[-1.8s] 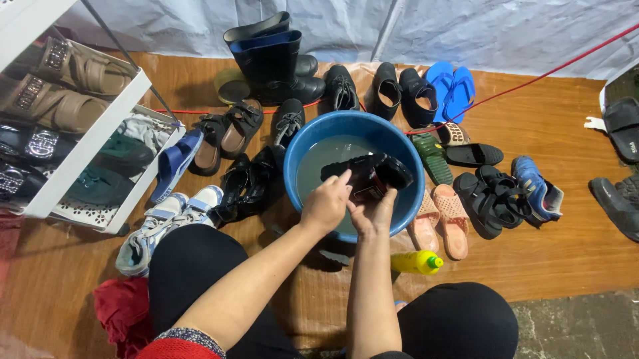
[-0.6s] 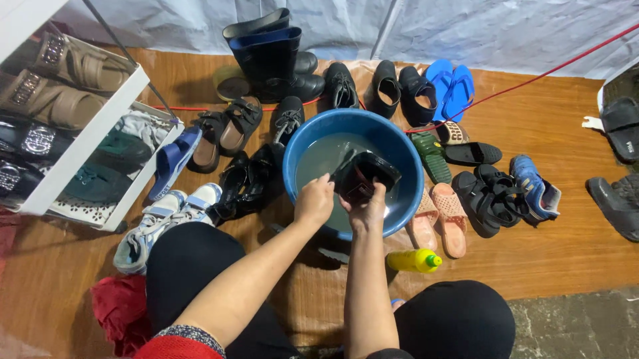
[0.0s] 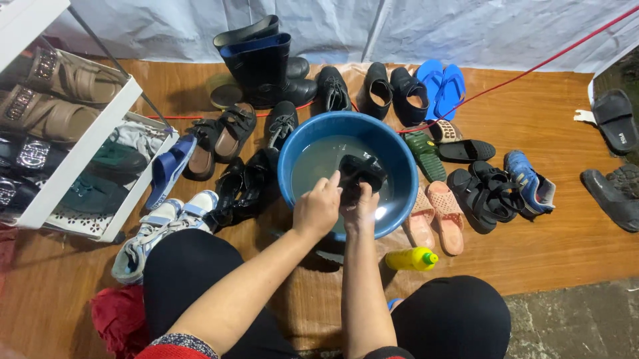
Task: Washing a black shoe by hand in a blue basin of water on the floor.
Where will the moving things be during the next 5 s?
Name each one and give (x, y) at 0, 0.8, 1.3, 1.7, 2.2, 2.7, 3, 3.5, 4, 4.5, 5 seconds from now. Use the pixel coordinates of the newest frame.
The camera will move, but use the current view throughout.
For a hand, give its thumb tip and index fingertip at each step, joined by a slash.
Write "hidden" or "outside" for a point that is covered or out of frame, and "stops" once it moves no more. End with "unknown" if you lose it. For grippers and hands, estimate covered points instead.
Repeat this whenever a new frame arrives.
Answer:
black slide sandal with red-trimmed strap: (359, 177) (360, 176) (359, 173) (362, 170) (367, 169) (384, 177) (391, 178) (389, 178) (378, 182) (369, 186) (367, 179)
dark toothbrush: hidden hidden (344, 166) (338, 169) (332, 162) (321, 185) (333, 175) (359, 153) (349, 164) (347, 182) (351, 176)
left hand: (340, 190)/(338, 171) (336, 184)/(332, 166) (337, 185)/(336, 169) (332, 181)/(331, 166) (322, 182)/(319, 169) (310, 192)/(304, 188) (317, 193)/(313, 186) (346, 174)/(349, 162) (330, 183)/(332, 166) (335, 194)/(334, 183) (338, 196)/(344, 182)
right hand: (359, 175)/(364, 180) (365, 176)/(356, 182) (378, 172)/(359, 174) (390, 173)/(367, 174) (400, 173)/(376, 173) (408, 175)/(388, 177) (414, 178)/(395, 181) (412, 182)/(391, 182) (403, 188)/(382, 187) (394, 189)/(366, 190) (397, 186)/(367, 185)

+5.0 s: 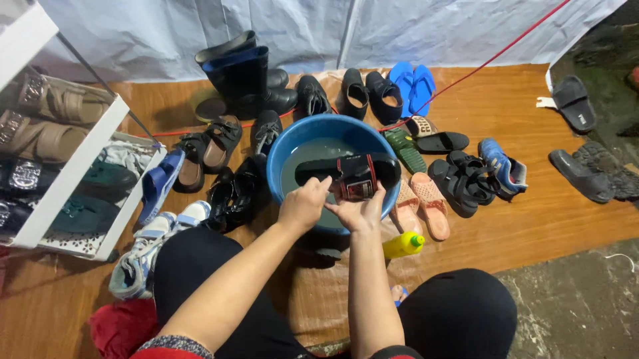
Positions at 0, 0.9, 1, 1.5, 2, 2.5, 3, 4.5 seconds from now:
dark toothbrush: (336, 173) (328, 162) (325, 164) (307, 164) (346, 164) (343, 160) (347, 162) (332, 163)
left hand: (326, 193)/(330, 179) (313, 180)/(313, 167) (311, 184)/(310, 172) (298, 182)/(297, 177) (329, 185)/(329, 172) (325, 181)/(327, 169) (332, 185)/(332, 168) (321, 183)/(320, 173)
right hand: (379, 178)/(352, 180) (377, 174)/(357, 173) (379, 173)/(358, 173) (385, 171)/(366, 172) (370, 173)/(354, 176) (369, 172)/(354, 175) (359, 173)/(353, 180) (357, 177)/(348, 185)

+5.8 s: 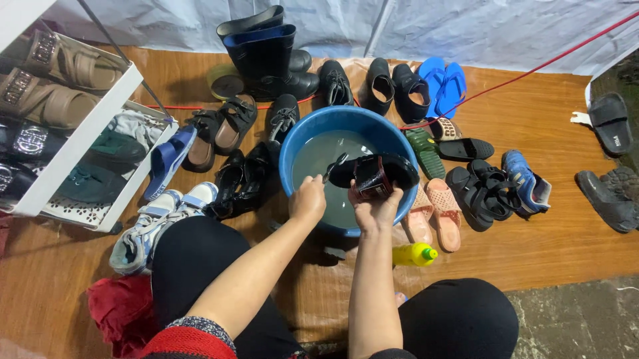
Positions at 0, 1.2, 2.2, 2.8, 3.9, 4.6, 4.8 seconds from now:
black slide sandal with red-trimmed strap: (372, 175) (376, 174) (388, 179) (399, 179) (390, 182) (379, 177) (380, 175)
dark toothbrush: (334, 167) (329, 169) (324, 187) (339, 154) (341, 167) (330, 164) (325, 159)
left hand: (320, 185)/(320, 177) (314, 187)/(315, 190) (316, 192)/(313, 195) (326, 171)/(327, 170) (330, 189)/(334, 175) (313, 189)/(316, 183) (312, 180)/(314, 173)
right hand: (395, 174)/(377, 174) (400, 173)/(381, 172) (408, 177)/(393, 179) (421, 181)/(404, 180) (418, 192)/(393, 187) (404, 184)/(383, 181) (404, 185)/(383, 181)

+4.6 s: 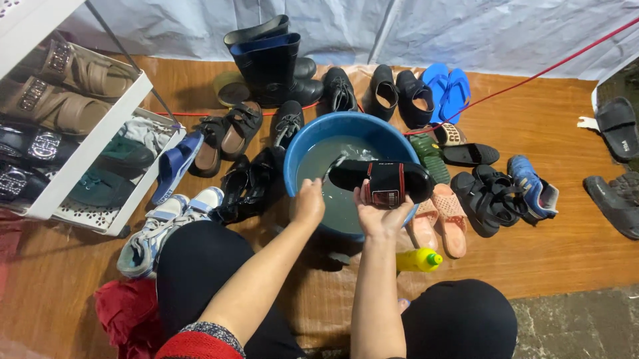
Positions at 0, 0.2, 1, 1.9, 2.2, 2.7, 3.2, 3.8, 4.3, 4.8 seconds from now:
black slide sandal with red-trimmed strap: (381, 181) (382, 179) (375, 179) (372, 181) (371, 182) (372, 183) (370, 186) (365, 178) (360, 179) (355, 184)
dark toothbrush: (332, 168) (327, 162) (335, 165) (354, 169) (367, 175) (369, 170) (357, 167) (327, 169) (345, 229) hidden
left hand: (316, 192)/(319, 186) (315, 183)/(317, 176) (315, 190)/(320, 178) (335, 189)/(331, 186) (352, 198)/(355, 181) (347, 200)/(352, 179) (339, 195)/(339, 179) (325, 193)/(325, 189) (353, 212)/(343, 211) (343, 198)/(333, 195)
right hand: (405, 187)/(385, 184) (406, 188)/(385, 184) (398, 185)/(378, 183) (388, 184)/(371, 184) (388, 181)/(371, 187) (383, 182)/(369, 187) (377, 184)/(365, 191) (382, 179)/(359, 186) (374, 175)/(349, 183) (368, 178)/(352, 186)

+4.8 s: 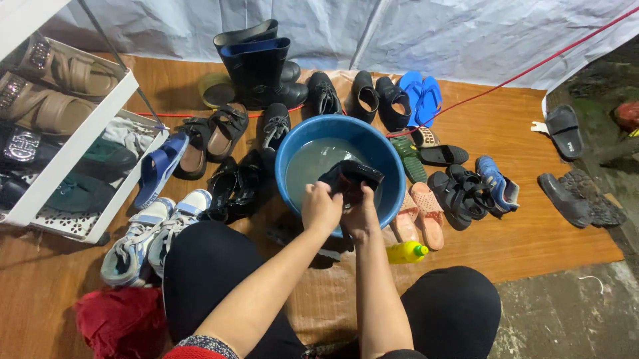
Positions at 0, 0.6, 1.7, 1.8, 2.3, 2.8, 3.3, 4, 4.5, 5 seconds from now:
black slide sandal with red-trimmed strap: (350, 182) (353, 174) (325, 153) (326, 156) (328, 156) (328, 162) (326, 154) (323, 152) (321, 147) (323, 152)
left hand: (340, 195)/(329, 192) (344, 186)/(345, 182) (326, 166)/(321, 156) (328, 172)/(321, 160) (329, 173)/(326, 162) (327, 177)/(324, 166) (326, 170)/(320, 166) (320, 171)/(311, 169) (318, 167)/(309, 165) (315, 172)/(305, 169)
right hand: (363, 175)/(347, 184) (359, 169)/(365, 173) (345, 219)/(345, 222) (347, 213)/(349, 215) (368, 191)/(369, 168) (354, 188)/(356, 167) (352, 182)/(355, 167) (361, 179)/(365, 165) (355, 179)/(360, 162) (344, 172)/(340, 173)

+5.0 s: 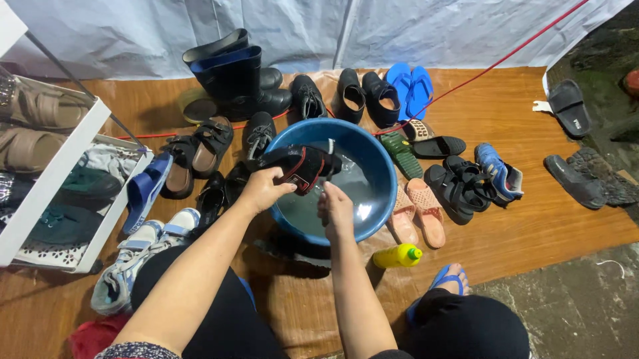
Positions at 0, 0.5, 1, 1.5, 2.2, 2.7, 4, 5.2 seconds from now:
black slide sandal with red-trimmed strap: (302, 166) (308, 188) (300, 165) (298, 160) (303, 159) (301, 159) (298, 158) (300, 152)
dark toothbrush: (329, 166) (339, 165) (316, 165) (334, 163) (333, 170) (341, 169) (338, 201) (310, 174)
left hand: (294, 186)/(284, 184) (309, 190)/(305, 185) (302, 171)/(302, 170) (297, 169)/(298, 167) (296, 162)/(298, 163) (293, 161)/(294, 162) (291, 159)/(290, 158) (289, 162)/(291, 156)
right hand: (326, 184)/(323, 185) (321, 191)/(325, 195) (321, 189)/(320, 177) (337, 193)/(339, 175) (335, 193)/(338, 174) (342, 194)/(345, 176) (338, 211)/(335, 200) (317, 194)/(315, 177)

